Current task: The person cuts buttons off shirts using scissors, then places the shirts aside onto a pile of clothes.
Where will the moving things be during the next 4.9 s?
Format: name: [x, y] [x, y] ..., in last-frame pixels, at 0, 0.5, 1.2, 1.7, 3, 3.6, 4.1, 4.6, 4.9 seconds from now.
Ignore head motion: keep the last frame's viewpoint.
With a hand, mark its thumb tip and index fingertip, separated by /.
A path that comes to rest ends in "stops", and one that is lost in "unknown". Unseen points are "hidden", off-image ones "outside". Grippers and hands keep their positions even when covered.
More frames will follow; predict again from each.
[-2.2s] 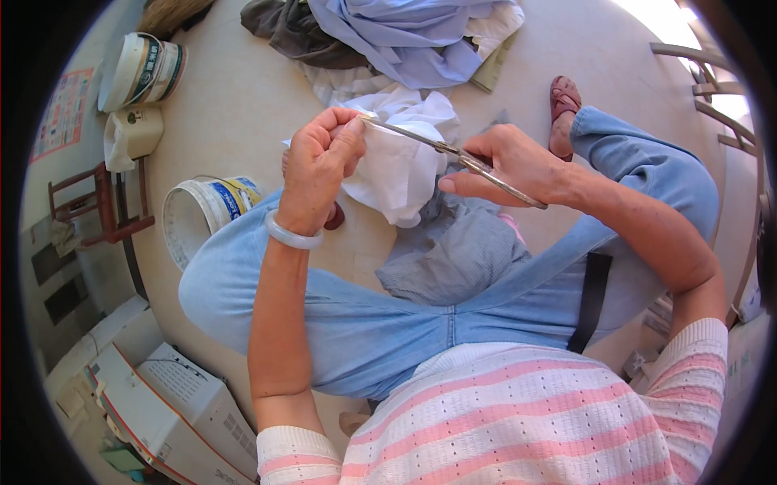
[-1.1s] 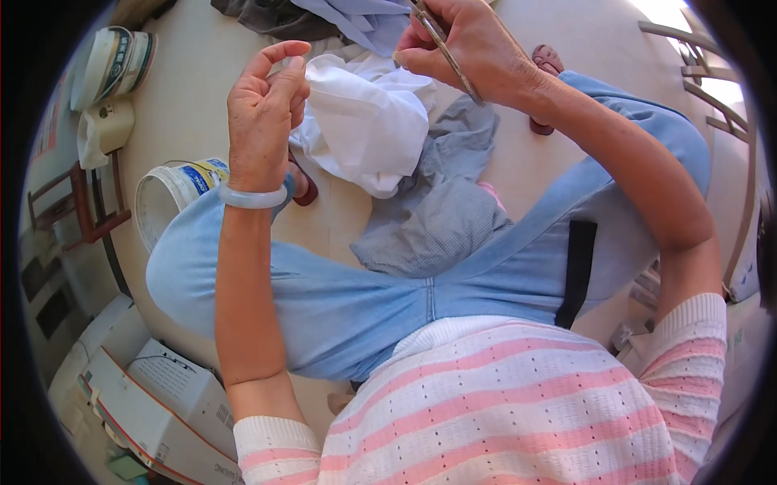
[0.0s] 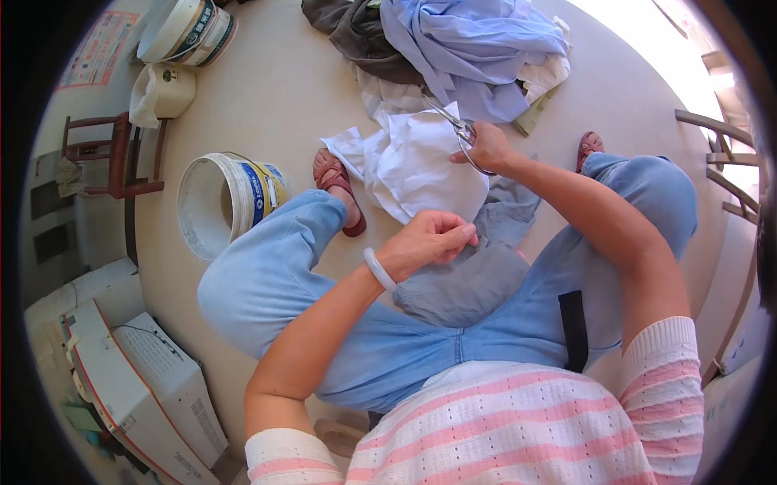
metal scissors: [461, 129] [530, 45] [669, 73] [690, 84] [606, 130] [507, 121] [579, 53] [481, 344] [581, 116]
white collared shirt: [419, 167] [440, 110] [527, 122] [539, 122] [474, 178] [505, 194] [544, 196] [525, 216] [468, 222]
left hand: [471, 222]/[470, 242] [378, 177]/[391, 188] [383, 180]/[385, 191] [405, 139]/[402, 144] [420, 170]/[414, 167] [444, 225]/[456, 203] [399, 254]/[411, 238] [534, 218]/[521, 178] [463, 247]/[448, 192]
right hand: [452, 157]/[473, 143] [501, 31]/[506, 36] [644, 54]/[646, 60] [675, 102]/[668, 93] [622, 160]/[640, 155] [523, 159]/[539, 146] [578, 92]/[596, 89] [505, 337]/[517, 319] [576, 158]/[591, 160]

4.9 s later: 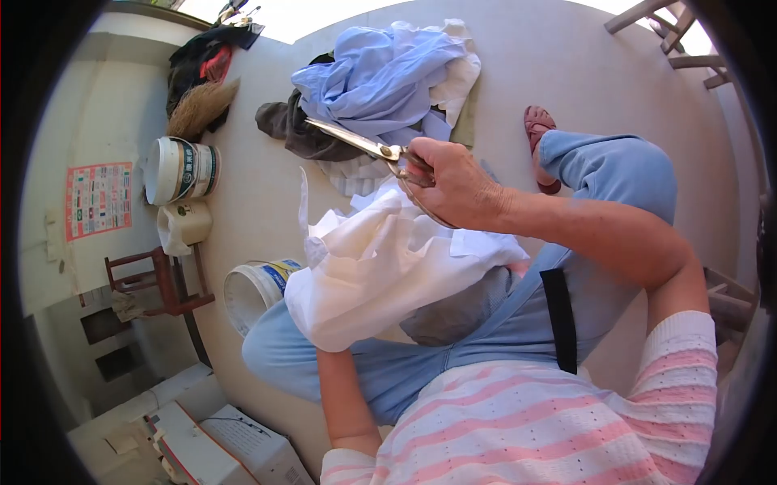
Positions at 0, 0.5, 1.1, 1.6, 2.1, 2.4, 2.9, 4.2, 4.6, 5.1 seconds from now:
metal scissors: [391, 153] [371, 200] [393, 108] [398, 108] [354, 140] [336, 188] [314, 261] [290, 239] [277, 238] [384, 399]
white collared shirt: [382, 264] [350, 275] [263, 247] [298, 229] [252, 255] [304, 351] [336, 329] [234, 318] [217, 300] [278, 301]
left hand: [367, 286]/[350, 253] [320, 282]/[286, 253] [149, 255]/[118, 241] [199, 218]/[201, 209] [196, 301]/[185, 277] [267, 447]/[251, 425] [292, 404]/[282, 384] [126, 388]/[131, 358] [135, 357]/[145, 332] [182, 347]/[196, 333]
right hand: [406, 186]/[422, 178] [383, 243]/[395, 229] [391, 144]/[402, 142] [394, 145]/[407, 141] [352, 173]/[363, 166] [347, 221]/[353, 211] [332, 295]/[333, 265] [309, 283]/[297, 251] [306, 279]/[304, 246] [412, 392]/[407, 383]

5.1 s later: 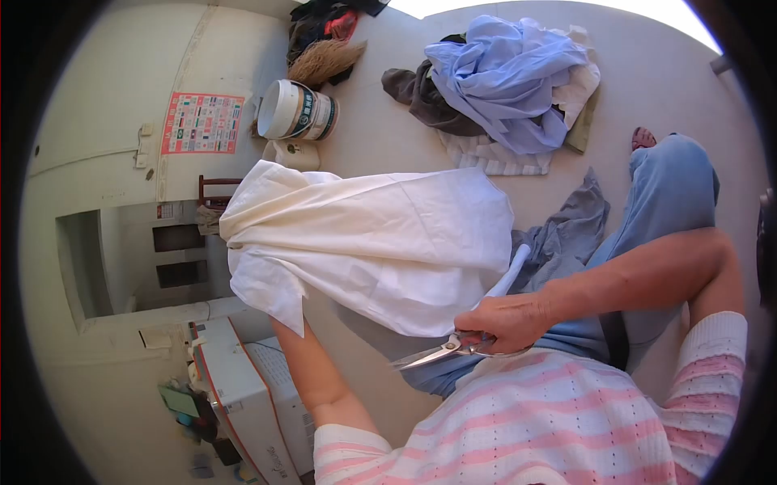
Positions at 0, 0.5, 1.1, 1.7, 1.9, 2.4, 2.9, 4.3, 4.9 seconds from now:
metal scissors: [454, 346] [470, 330] [485, 209] [504, 174] [513, 150] [506, 61] [446, 112] hidden hidden
white collared shirt: [376, 242] [400, 231] [481, 212] stops
light blue shirt: [504, 80] [504, 80] [504, 80] [507, 66] [467, 53] [320, 70] [244, 260] [520, 247] hidden
left hand: [273, 255]/[290, 247] [334, 246]/[349, 245] [460, 142]/[454, 145] [450, 76]/[442, 76] [395, 47]/[386, 46] [139, 73]/[142, 77] [69, 310]/[65, 291] [240, 131]/[224, 65] [646, 180]/[677, 209]
right hand: [481, 347]/[480, 336] [502, 334]/[499, 329] [490, 237]/[508, 235] [504, 193]/[521, 201] [514, 171]/[531, 171] [494, 94]/[512, 83] [436, 152]/[443, 131] unknown

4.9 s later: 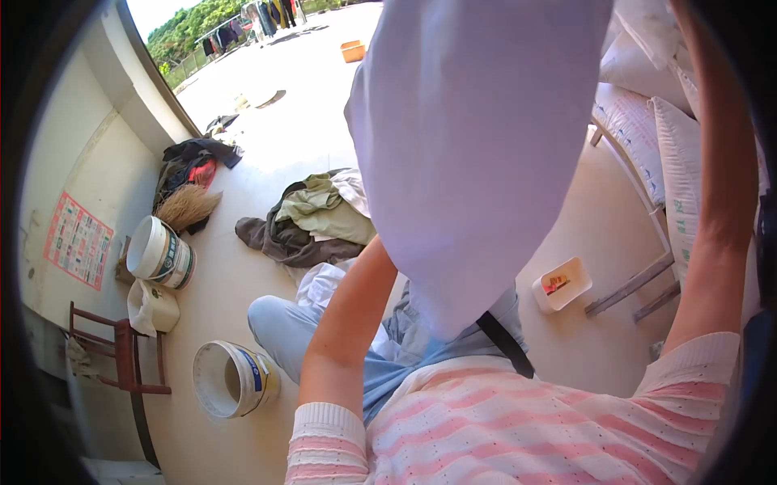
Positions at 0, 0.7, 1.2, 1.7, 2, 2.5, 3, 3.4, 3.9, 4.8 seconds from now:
metal scissors: hidden [469, 140] [344, 307] [334, 302] [338, 312] [346, 306] [349, 308] [354, 309] [354, 276] [373, 376]
light blue shirt: [474, 145] [341, 310] [307, 397] [323, 397] [326, 395] [337, 397] [342, 401] [344, 393] [345, 378] [330, 383]
left hand: [426, 185]/[453, 197] [286, 400]/[260, 357] [293, 423]/[278, 419] [329, 406]/[351, 383] [380, 410]/[391, 407] [331, 430]/[323, 429] [207, 477]/outside [280, 354]/[262, 360] [335, 389]/[329, 389] [315, 394]/[310, 398]

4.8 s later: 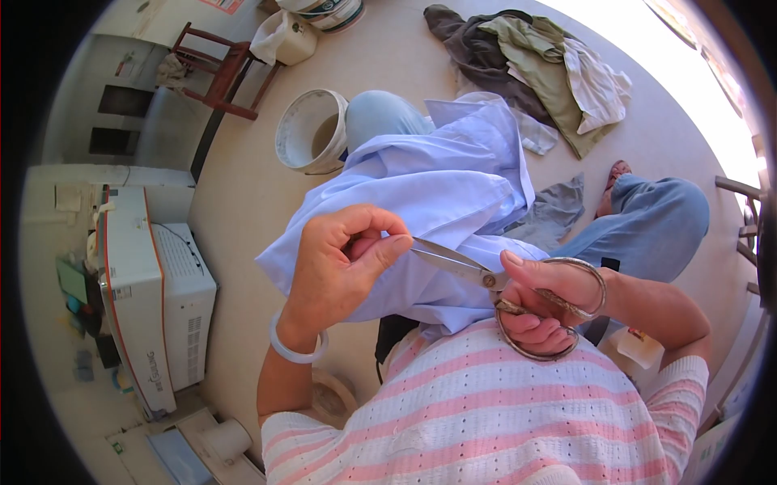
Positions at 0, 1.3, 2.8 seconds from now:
metal scissors: [492, 280] [552, 192] [583, 99]
light blue shirt: [419, 212] [400, 233] [400, 233]
left hand: [408, 241]/[398, 240] [290, 132]/[280, 148] [551, 103]/[549, 110]
right hand: [503, 245]/[544, 319] [566, 178]/[575, 253] [577, 104]/[587, 120]

